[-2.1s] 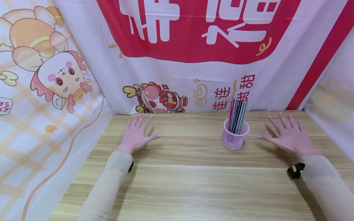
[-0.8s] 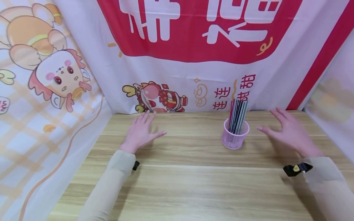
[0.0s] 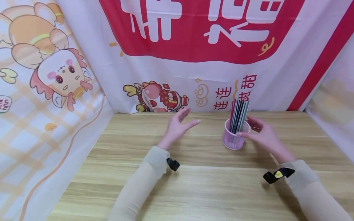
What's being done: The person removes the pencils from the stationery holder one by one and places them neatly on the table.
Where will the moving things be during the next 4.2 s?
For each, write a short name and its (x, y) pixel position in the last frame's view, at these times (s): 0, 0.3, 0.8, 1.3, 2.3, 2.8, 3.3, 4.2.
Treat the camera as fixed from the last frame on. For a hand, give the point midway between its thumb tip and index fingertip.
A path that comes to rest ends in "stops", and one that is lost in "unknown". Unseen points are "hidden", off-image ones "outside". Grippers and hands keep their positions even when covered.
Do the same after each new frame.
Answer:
red pencil: (231, 120) (231, 120) (231, 120) (231, 119) (228, 111) (216, 101) (209, 119) (211, 141)
left hand: (192, 114) (209, 116) (221, 114) (227, 115) (226, 105) (213, 96) (206, 113) (208, 133)

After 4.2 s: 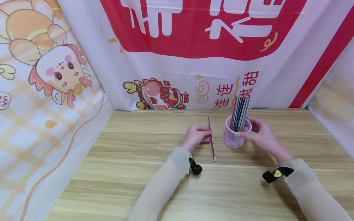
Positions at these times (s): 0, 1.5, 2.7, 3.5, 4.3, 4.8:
red pencil: hidden hidden (233, 118) (233, 117) (232, 109) (229, 100)
left hand: (209, 130) (211, 129) (229, 111) (231, 114) (230, 104) (226, 95)

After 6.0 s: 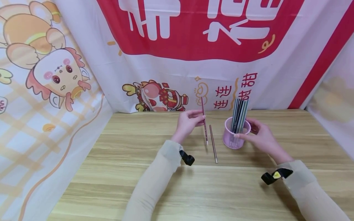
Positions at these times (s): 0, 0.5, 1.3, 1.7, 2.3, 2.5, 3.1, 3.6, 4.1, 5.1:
red pencil: (204, 121) (206, 136) (207, 143) (207, 144) (207, 144) (209, 160) stops
left hand: (202, 114) (202, 127) (204, 134) (204, 135) (204, 135) (203, 133) (212, 118) (228, 111) (232, 114) (231, 116)

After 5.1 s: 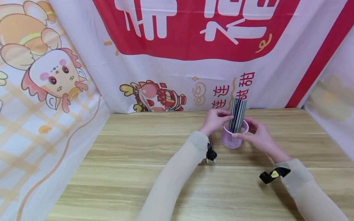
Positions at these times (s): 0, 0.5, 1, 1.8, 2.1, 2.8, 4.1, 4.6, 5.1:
teal pencil: (231, 118) (230, 116) (228, 109) (218, 101) (212, 103) (203, 119) (199, 142) stops
left hand: (229, 115) (228, 112) (227, 104) (215, 95) (210, 98) (201, 111) (197, 134) stops

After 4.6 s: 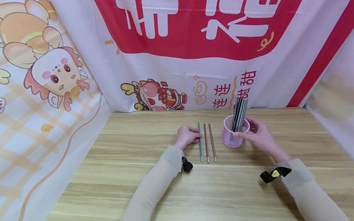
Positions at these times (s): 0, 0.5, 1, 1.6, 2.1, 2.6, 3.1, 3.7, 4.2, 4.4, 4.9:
left hand: (198, 133) (198, 133) (197, 131) (208, 115) (224, 106) (230, 109) (233, 113) (233, 114) (231, 113) (230, 113) (227, 110)

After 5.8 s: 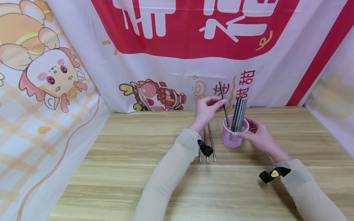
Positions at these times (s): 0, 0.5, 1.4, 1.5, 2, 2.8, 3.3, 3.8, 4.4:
black pencil: (225, 106) (218, 102) (196, 111) (194, 113) (192, 125) (192, 137) (193, 141) stops
left hand: (222, 100) (215, 97) (193, 104) (191, 106) (189, 115) (190, 127) (191, 132) stops

